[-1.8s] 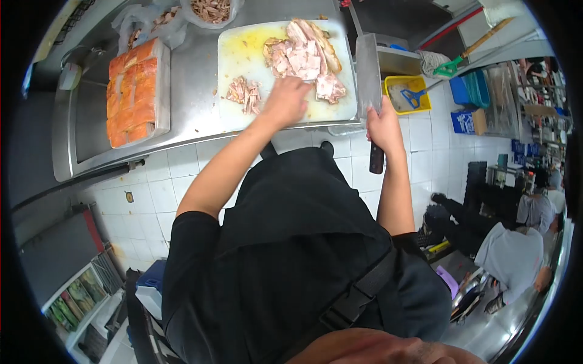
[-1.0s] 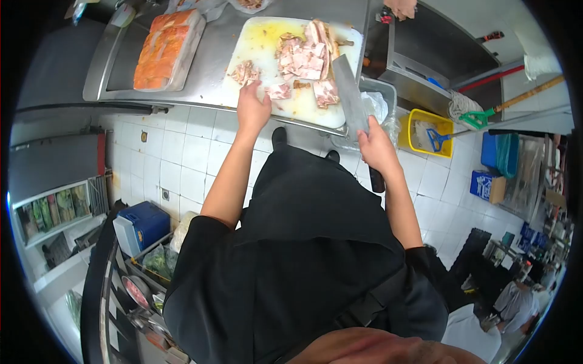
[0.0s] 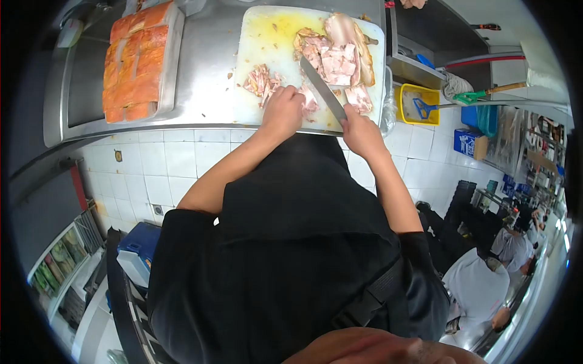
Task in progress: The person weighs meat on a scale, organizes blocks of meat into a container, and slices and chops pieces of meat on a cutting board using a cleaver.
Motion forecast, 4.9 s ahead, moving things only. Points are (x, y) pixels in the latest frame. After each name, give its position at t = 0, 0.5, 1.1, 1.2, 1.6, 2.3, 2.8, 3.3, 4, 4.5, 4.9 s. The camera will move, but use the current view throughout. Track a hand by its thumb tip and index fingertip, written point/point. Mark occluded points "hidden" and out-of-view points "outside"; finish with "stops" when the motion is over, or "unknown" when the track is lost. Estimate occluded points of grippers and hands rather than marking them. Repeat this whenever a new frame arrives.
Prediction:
steel cleaver with dark handle: (328, 96) (313, 87) (303, 79) (297, 71) (301, 79) (295, 83) (298, 82) (294, 81) (324, 72) (338, 91) (297, 85)
small pink piece of pork: (307, 100) (309, 100) hidden hidden hidden hidden hidden hidden (304, 90) (309, 93) (293, 90)
right hand: (344, 124)/(348, 115) (330, 115)/(331, 105) (316, 110)/(321, 99) (313, 107)/(318, 96) (314, 116)/(319, 104) (312, 114)/(315, 104) (309, 112)/(316, 100) (309, 111)/(313, 99) (334, 104)/(340, 93) (347, 119)/(352, 107) (316, 116)/(316, 106)

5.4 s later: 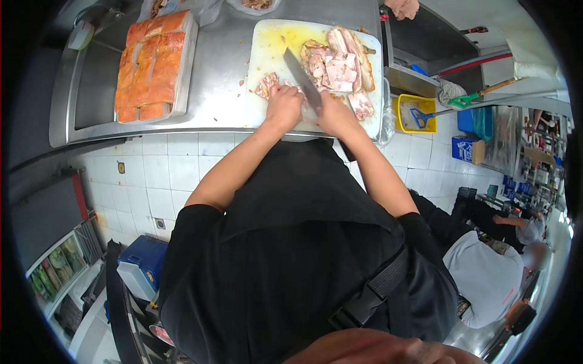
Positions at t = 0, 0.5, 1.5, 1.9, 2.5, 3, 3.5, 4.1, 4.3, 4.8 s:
steel cleaver with dark handle: (306, 86) (365, 81) (409, 95) (416, 97) (395, 82) (367, 103) (354, 105) (341, 96) (342, 80) (340, 74)
square piece of pork with brown skin: (361, 105) (361, 105) (361, 105) (363, 101) (337, 75) (324, 112) stops
pile of chopped pork strips: (267, 86) (267, 86) (278, 86) (282, 92) stops
left hand: (300, 101)/(300, 101) (306, 107)/(305, 101) (315, 101)/(320, 92) (358, 113)/(361, 99) (338, 77)/(336, 76) (320, 104)/(316, 96) (328, 125)/(322, 105) (319, 130)/(321, 114) (319, 129)/(322, 113) (322, 125)/(323, 109)
right hand: (322, 109)/(324, 101) (369, 107)/(376, 98) (406, 117)/(410, 111) (416, 120)/(418, 115) (402, 109)/(403, 102) (384, 127)/(384, 119) (375, 129)/(375, 121) (360, 120)/(361, 115) (358, 106)/(360, 101) (355, 97)/(356, 92)

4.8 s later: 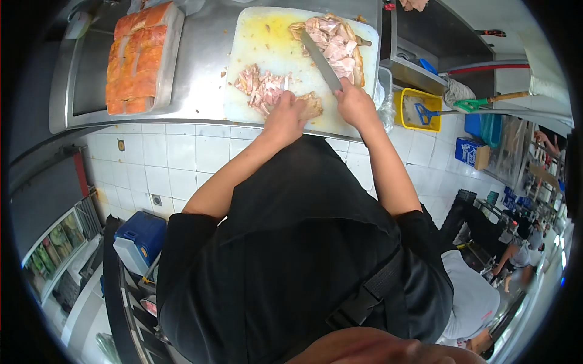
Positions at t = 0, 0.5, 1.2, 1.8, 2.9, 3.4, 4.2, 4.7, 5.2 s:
steel cleaver with dark handle: (324, 67) (313, 83) (308, 78) (306, 77) (308, 84) (308, 88) (303, 74) (301, 75) (305, 80)
left hand: (302, 121)/(304, 104) (306, 112)/(310, 95) (307, 109)/(311, 98) (304, 113)/(310, 103) (293, 112)/(301, 101) (296, 109)/(303, 95) (301, 105)/(303, 96) (298, 106)/(301, 97) (294, 107)/(298, 98)
right hand: (339, 93)/(342, 88) (329, 116)/(332, 108) (321, 114)/(326, 105) (319, 117)/(323, 105) (319, 117)/(326, 108) (323, 119)/(328, 110) (314, 110)/(320, 100) (311, 116)/(318, 99) (316, 109)/(322, 100)

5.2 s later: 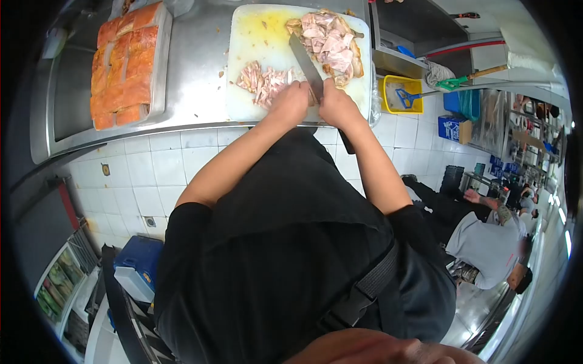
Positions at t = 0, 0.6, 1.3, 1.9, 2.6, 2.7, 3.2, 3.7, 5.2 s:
steel cleaver with dark handle: (311, 73) (308, 78) (301, 67) (306, 76) (299, 67) (301, 69) (348, 64) (360, 82) (293, 50)
pile of chopped pork strips: (264, 82) (264, 82) (264, 82) (264, 82) (264, 82) (264, 82) (264, 82) (261, 81) (271, 19)
left hand: (300, 101)/(303, 91) (301, 95)/(303, 86) (299, 94)/(301, 92) (298, 94)/(300, 89) (295, 92)/(298, 88) (295, 92)/(297, 88) (310, 92)/(312, 86) (309, 97)/(312, 90) (285, 26)/(272, 7)
right hand: (324, 100)/(328, 91) (320, 105)/(322, 91) (316, 97)/(318, 87) (322, 107)/(323, 98) (310, 101)/(313, 92) (310, 99)/(313, 90) (352, 96)/(359, 85) (367, 114)/(369, 105) (299, 67)/(297, 58)

